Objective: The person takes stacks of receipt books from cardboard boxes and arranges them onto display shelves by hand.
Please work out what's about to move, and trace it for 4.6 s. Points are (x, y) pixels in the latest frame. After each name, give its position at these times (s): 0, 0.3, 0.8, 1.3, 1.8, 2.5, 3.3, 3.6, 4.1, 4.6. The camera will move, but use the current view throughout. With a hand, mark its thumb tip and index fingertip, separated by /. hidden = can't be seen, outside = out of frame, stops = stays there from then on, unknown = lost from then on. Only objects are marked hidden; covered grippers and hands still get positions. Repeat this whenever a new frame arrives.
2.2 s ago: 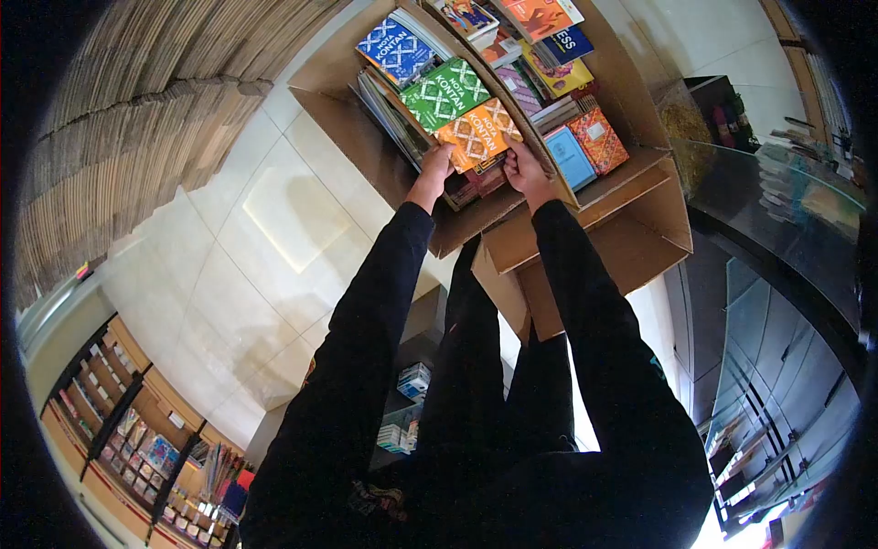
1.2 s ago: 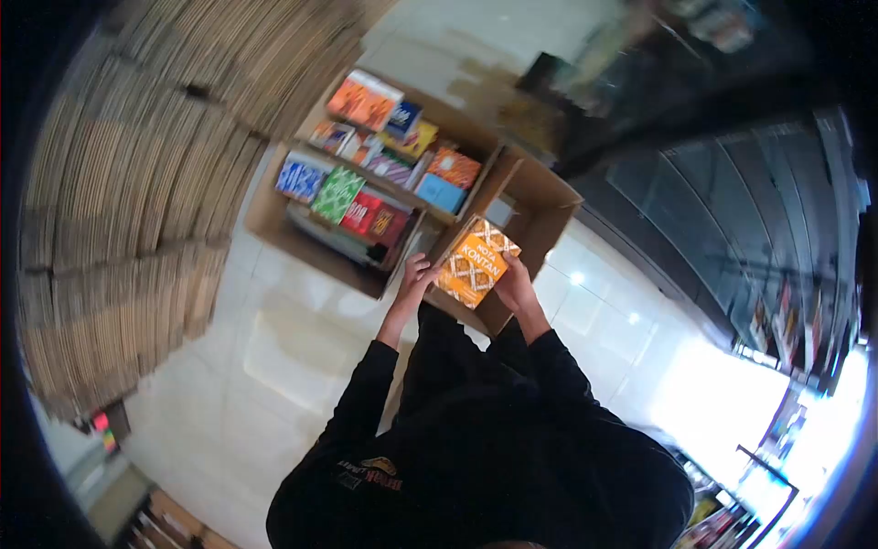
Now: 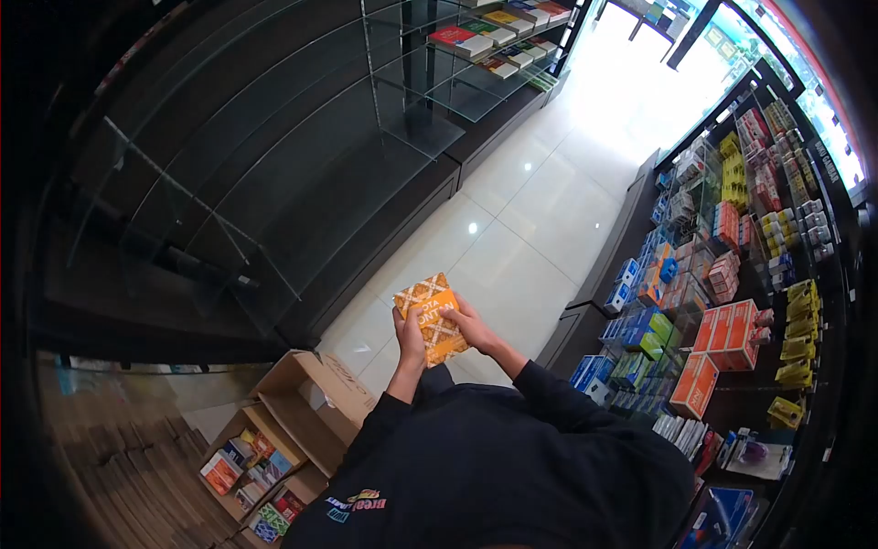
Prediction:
stack of orange receipt books: (432, 318) (455, 238) (507, 154) (543, 116) (535, 81) (530, 97) (549, 134) stops
orange Nota Kontan receipt book: hidden hidden hidden hidden (552, 48) (515, 62) (493, 64) (488, 65) stops
left hand: (416, 307)/(411, 295) (432, 223)/(437, 217) (490, 132)/(495, 138) (528, 106)/(526, 111) (522, 78)/(516, 83) (525, 95)/(517, 101) (544, 133)/(538, 142) stops
right hand: (442, 309)/(437, 292) (465, 231)/(463, 218) (518, 152)/(521, 150) (557, 113)/(558, 114) (558, 77)/(557, 79) (521, 79)/(517, 81) (497, 83)/(491, 77) (492, 78)/(486, 75) stops

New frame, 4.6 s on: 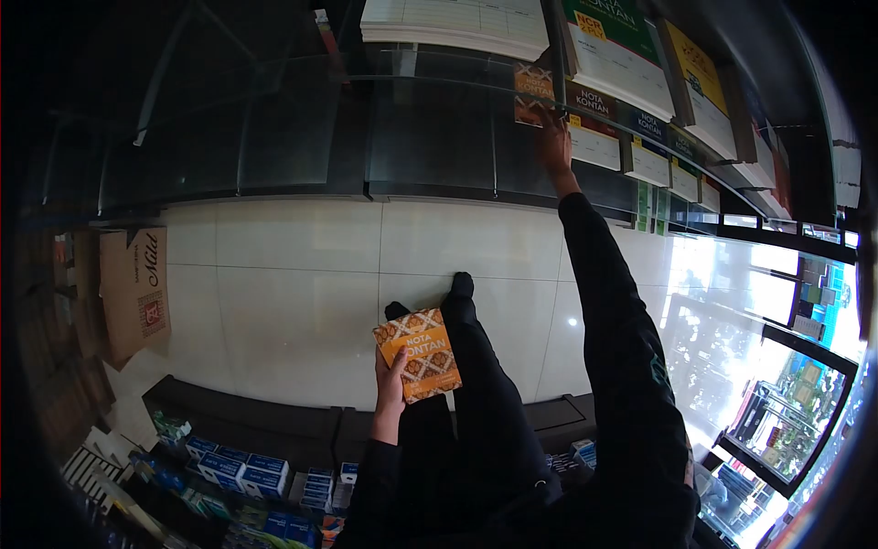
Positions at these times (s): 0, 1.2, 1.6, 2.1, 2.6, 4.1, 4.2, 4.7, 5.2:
stack of orange receipt books: (420, 355) (465, 276) (445, 271) (435, 320) (429, 339) (429, 335) (431, 322) (447, 269) (428, 328)
orange Nota Kontan receipt book: hidden (505, 278) (503, 254) (559, 136) (562, 123) (566, 95) (561, 86) stops
orange Nota Kontan receipt book: hidden hidden hidden hidden hidden hidden hidden (478, 256) (545, 144)
left hand: (402, 349)/(394, 337) (447, 269)/(436, 251) (434, 257)/(422, 239) (424, 310)/(413, 295) (415, 328)/(407, 316) (396, 323)/(410, 315) (396, 312)/(412, 301) (425, 262)/(421, 248) (414, 316)/(408, 303)
right hand: (541, 126)/(536, 106) (516, 286)/(511, 277) (517, 278)/(507, 268) (557, 160)/(551, 154) (553, 157)/(558, 156) (533, 141)/(543, 127) (509, 184)/(516, 176) (499, 291)/(501, 273) (555, 167)/(560, 158)

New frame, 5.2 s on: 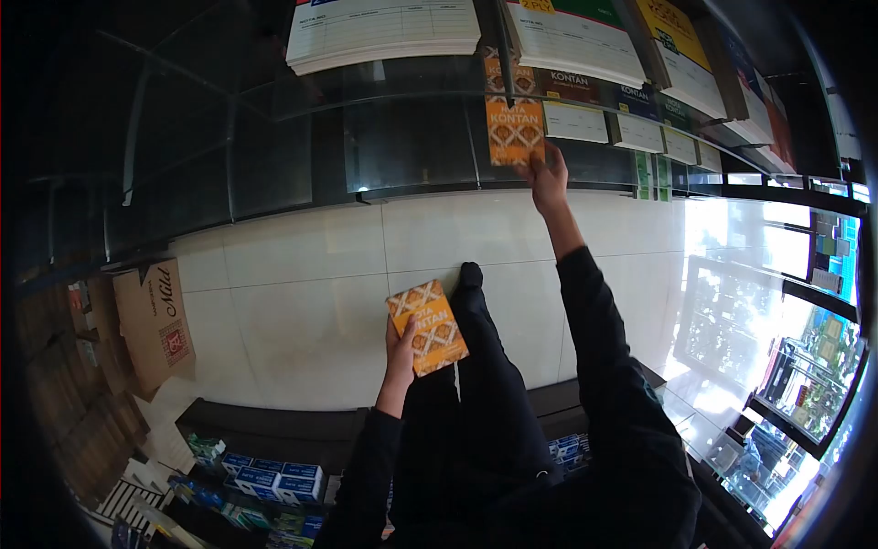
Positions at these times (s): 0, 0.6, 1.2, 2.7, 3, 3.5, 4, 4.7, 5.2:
stack of orange receipt books: (428, 328) (419, 341) (420, 341) (426, 255) (420, 267) (436, 261) (436, 266) (430, 319) (428, 323)
orange Nota Kontan receipt book: (516, 130) (511, 101) (514, 82) (510, 81) (510, 81) (510, 81) (510, 81) (510, 81) hidden
orange Nota Kontan receipt book: hidden hidden hidden (435, 250) (462, 245) (451, 253) (499, 195) (519, 109) (518, 95)
left hand: (412, 318)/(407, 305) (401, 331)/(398, 322) (402, 331)/(397, 326) (394, 251)/(391, 235) (400, 264)/(394, 242) (417, 261)/(403, 240) (424, 269)/(404, 250) (420, 320)/(404, 303) (417, 325)/(401, 309)
right hand: (535, 151)/(539, 140) (521, 136)/(539, 116) (513, 110)/(520, 98) (480, 274)/(477, 261) (504, 261)/(499, 249) (494, 271)/(483, 262) (538, 210)/(531, 201) (528, 150)/(541, 126) (509, 120)/(501, 101)

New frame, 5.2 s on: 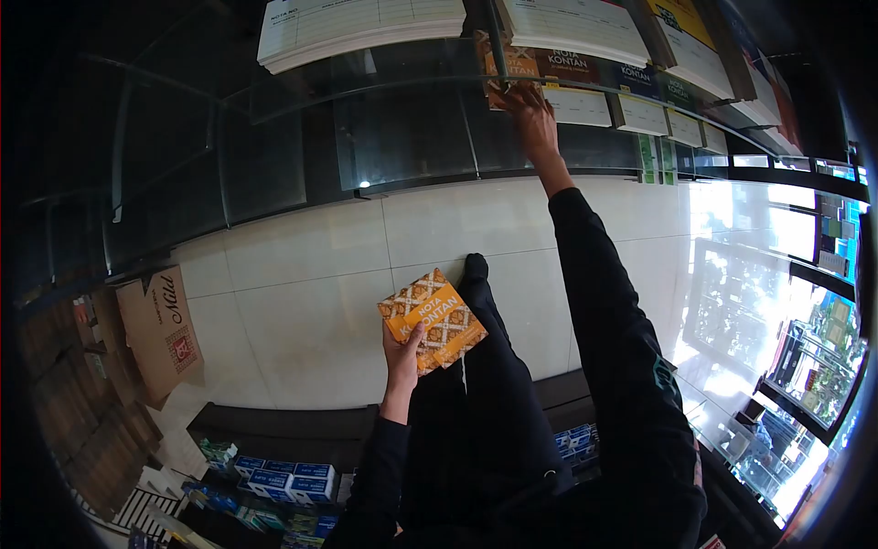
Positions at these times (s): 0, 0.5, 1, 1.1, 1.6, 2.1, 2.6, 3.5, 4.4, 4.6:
stack of orange receipt books: (432, 321) (428, 324) (429, 327) (430, 327) (430, 327) (430, 293) (413, 263) (427, 308) stops
orange Nota Kontan receipt book: (513, 78) (507, 64) (507, 64) (507, 65) (509, 64) (505, 61) (505, 61) (505, 61) hidden hidden
orange Nota Kontan receipt book: hidden hidden hidden hidden hidden hidden (455, 238) (515, 86) (508, 65) (507, 65)
left hand: (420, 324)/(404, 308) (418, 327)/(401, 312) (418, 329)/(401, 315) (419, 329)/(402, 314) (419, 329)/(402, 315) (418, 296)/(399, 277) (398, 261)/(390, 244) (405, 305)/(402, 291) stops
right hand: (507, 107)/(497, 87) (503, 90)/(503, 82) (510, 90)/(508, 80) (510, 92)/(508, 77) (510, 92)/(508, 70) (486, 199)/(490, 197) (501, 251)/(493, 253) (531, 125)/(535, 126) (506, 92)/(505, 77) (509, 95)/(508, 80)

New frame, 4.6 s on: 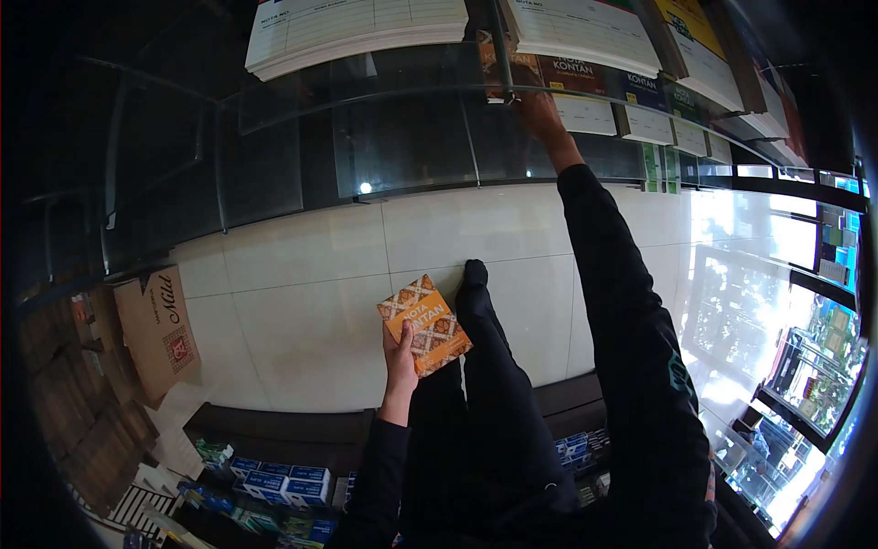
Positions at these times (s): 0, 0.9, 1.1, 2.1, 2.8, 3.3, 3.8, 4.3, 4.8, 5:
stack of orange receipt books: (425, 325) (423, 329) (428, 328) (423, 328) (406, 270) (412, 288) (419, 323) (423, 326) (424, 309) (427, 268)
orange Nota Kontan receipt book: hidden hidden hidden hidden (409, 264) (492, 165) (511, 79) (506, 69) stops
left hand: (405, 322)/(400, 308) (404, 326)/(399, 312) (408, 326)/(403, 312) (403, 325)/(398, 311) (373, 267)/(380, 251) (386, 284)/(390, 271) (395, 317)/(398, 306) (399, 321)/(400, 309) (390, 308)/(399, 291) (396, 271)/(397, 252)
right hand: (511, 101)/(511, 86) (487, 88)/(529, 54) (479, 76)/(531, 54) (477, 68)/(522, 55) (462, 284)/(464, 280) (530, 197)/(527, 191) (531, 102)/(531, 103) (527, 88)/(532, 88) (494, 150)/(495, 157) (470, 268)/(464, 265)

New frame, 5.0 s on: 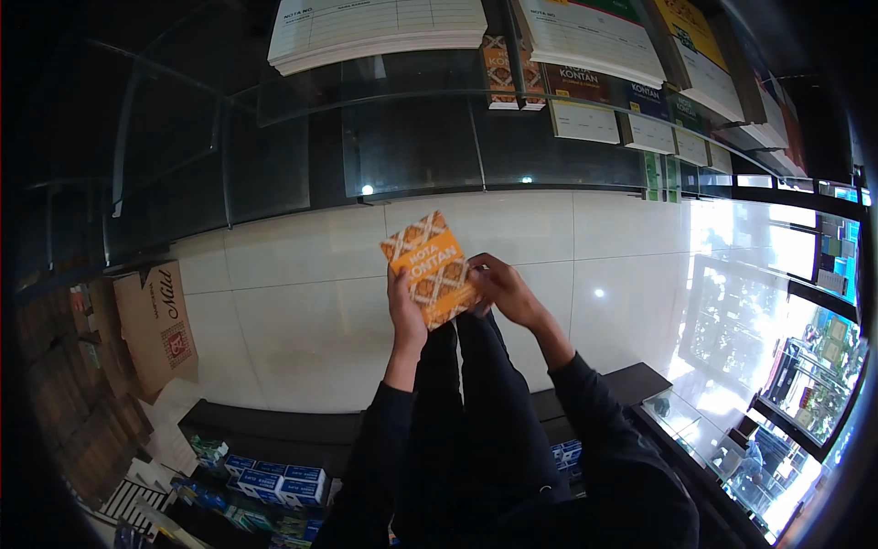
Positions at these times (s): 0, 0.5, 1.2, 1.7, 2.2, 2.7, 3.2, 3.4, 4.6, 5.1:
stack of orange receipt books: (432, 269) (514, 95) (512, 72) (520, 78) (514, 80) (514, 80) hidden hidden hidden hidden
left hand: (402, 271)/(403, 252) (514, 142)/(486, 89) (504, 102)/(492, 71) (506, 113)/(475, 76) (363, 449)/(366, 445) (307, 471)/(302, 463) (240, 448)/(232, 441) (260, 436)/(258, 431) (136, 440)/(135, 433) (116, 418)/(114, 414)
right hand: (475, 269)/(469, 266) (538, 116)/(540, 106) (537, 95)/(533, 84) (551, 131)/(568, 116) (512, 323)/(514, 321) (338, 342)/(342, 332) (188, 279)/(191, 279) (163, 284)/(165, 286) (121, 353)/(123, 349) (95, 385)/(98, 384)

